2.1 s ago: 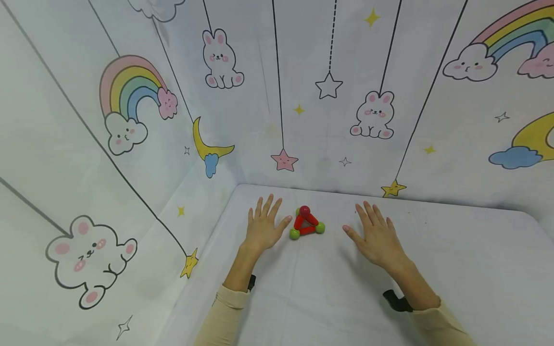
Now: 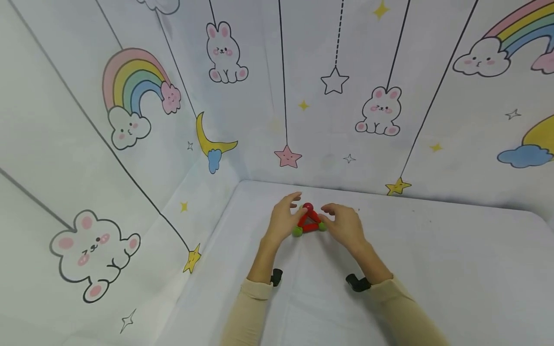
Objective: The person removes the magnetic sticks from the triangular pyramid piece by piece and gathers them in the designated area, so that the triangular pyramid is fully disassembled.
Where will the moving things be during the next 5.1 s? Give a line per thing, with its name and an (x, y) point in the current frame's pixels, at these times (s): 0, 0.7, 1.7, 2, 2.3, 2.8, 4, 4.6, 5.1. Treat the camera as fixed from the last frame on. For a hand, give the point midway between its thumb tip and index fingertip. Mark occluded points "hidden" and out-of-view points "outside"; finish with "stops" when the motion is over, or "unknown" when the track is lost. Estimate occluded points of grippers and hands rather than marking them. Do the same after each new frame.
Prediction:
red magnetic ball: (308, 208) (307, 206) (302, 206) (295, 203) (293, 203) (281, 204) (280, 217) stops
red magnetic stick: (302, 219) hidden hidden (297, 218) (295, 218) (290, 219) (289, 225) (289, 225) hidden
red magnetic stick: hidden hidden hidden hidden hidden (292, 208) (292, 215) (292, 215) (285, 217)
red magnetic stick: (315, 217) (313, 213) (313, 216) (322, 217) (324, 217) (330, 216) (337, 228) stops
left hand: (305, 201) (311, 206) (307, 207) (301, 205) (297, 203) (286, 205) (281, 216) stops
right hand: (323, 213) (315, 213) (315, 213) (322, 213) (327, 213) (337, 214) (346, 224) (300, 213) (287, 216)

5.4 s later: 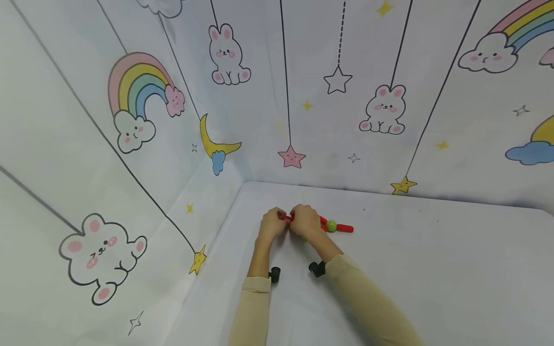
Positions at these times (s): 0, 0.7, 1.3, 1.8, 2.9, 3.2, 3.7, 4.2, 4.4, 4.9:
red magnetic ball: (281, 216) (283, 216) (278, 210) (277, 198) stops
red magnetic stick: (289, 218) (292, 219) (300, 221) (302, 221) stops
red magnetic stick: (345, 228) (346, 231) (352, 230) stops
left hand: (289, 218) (290, 221) (280, 210) (280, 199) (279, 195) (279, 194) (288, 209) (295, 216) (297, 219) (298, 222)
right hand: (292, 220) (293, 222) (297, 223) (301, 223) (313, 221) (315, 222) (313, 231) (309, 237) stops

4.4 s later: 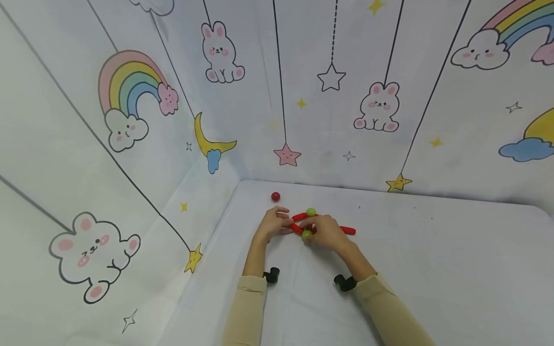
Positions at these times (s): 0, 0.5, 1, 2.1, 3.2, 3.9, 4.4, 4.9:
red magnetic stick: (297, 229) (295, 231) (294, 230) (272, 215) (268, 212) stops
left hand: (292, 217) (294, 220) (292, 220) (270, 207) (266, 205) (277, 204) (299, 212) (302, 213)
right hand: (303, 235) (302, 236) (302, 236) (306, 234) (307, 232) (317, 211) stops

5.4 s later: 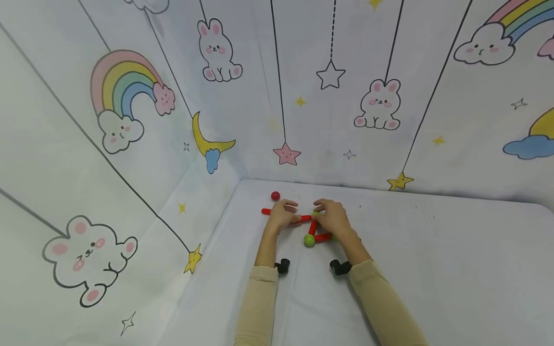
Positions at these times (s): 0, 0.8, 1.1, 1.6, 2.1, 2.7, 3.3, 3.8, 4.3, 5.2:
green magnetic ball: (309, 240) (309, 245) (309, 246) (313, 245) (313, 245) (313, 245) (313, 245) (313, 245) (313, 245) (320, 245)
red magnetic stick: (304, 218) (298, 219) (297, 219) (279, 215) (269, 214) stops
red magnetic stick: hidden (354, 234) (353, 233) (357, 232) (357, 232) (357, 232) (356, 232) (356, 231) (355, 232) (348, 220)
left hand: (301, 212) (294, 210) (292, 210) (275, 208) (260, 207) (261, 210) (260, 208) (271, 200) (301, 207) (312, 215)
right hand: (315, 210) (309, 214) (307, 215) (311, 215) (311, 215) (311, 215) (311, 215) (315, 216) (314, 220) (312, 223)

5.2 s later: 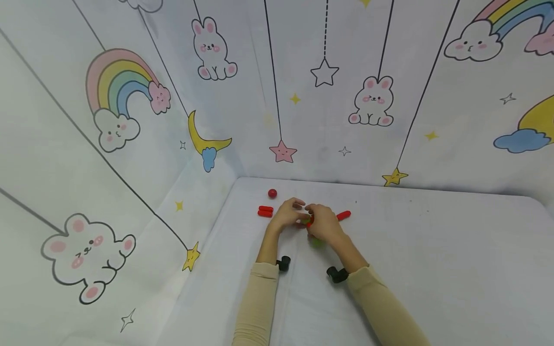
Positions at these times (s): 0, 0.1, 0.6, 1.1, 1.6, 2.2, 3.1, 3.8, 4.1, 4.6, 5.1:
green magnetic ball: (306, 219) (306, 220) (306, 219) (303, 219) (294, 203) (292, 195) (289, 194) stops
left hand: (309, 211) (309, 212) (310, 214) (305, 211) (296, 197) (293, 189) (288, 188) (295, 205) (307, 219) (310, 222) (311, 223)
right hand: (309, 219) (309, 220) (308, 217) (308, 217) (308, 219) (308, 220) (311, 218) (322, 227) (316, 236) (315, 235) (316, 232)

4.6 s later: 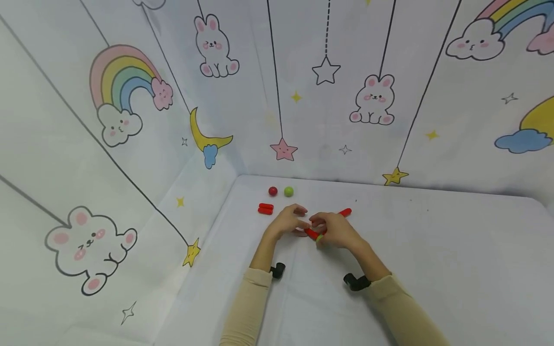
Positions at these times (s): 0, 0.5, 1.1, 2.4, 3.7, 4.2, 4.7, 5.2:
green magnetic ball: hidden hidden hidden (331, 214) (312, 219) (312, 220) stops
red magnetic stick: (311, 233) (311, 232) (308, 232) (264, 216) stops
red magnetic stick: (345, 212) (350, 213) (348, 214) (341, 210) (313, 207) (310, 211) hidden hidden
left hand: (310, 220) (311, 221) (306, 220) (260, 209) (297, 214) (308, 226) (300, 216) (300, 214)
right hand: (315, 233) (316, 230) (314, 231) (316, 233) (313, 226) (308, 219) stops

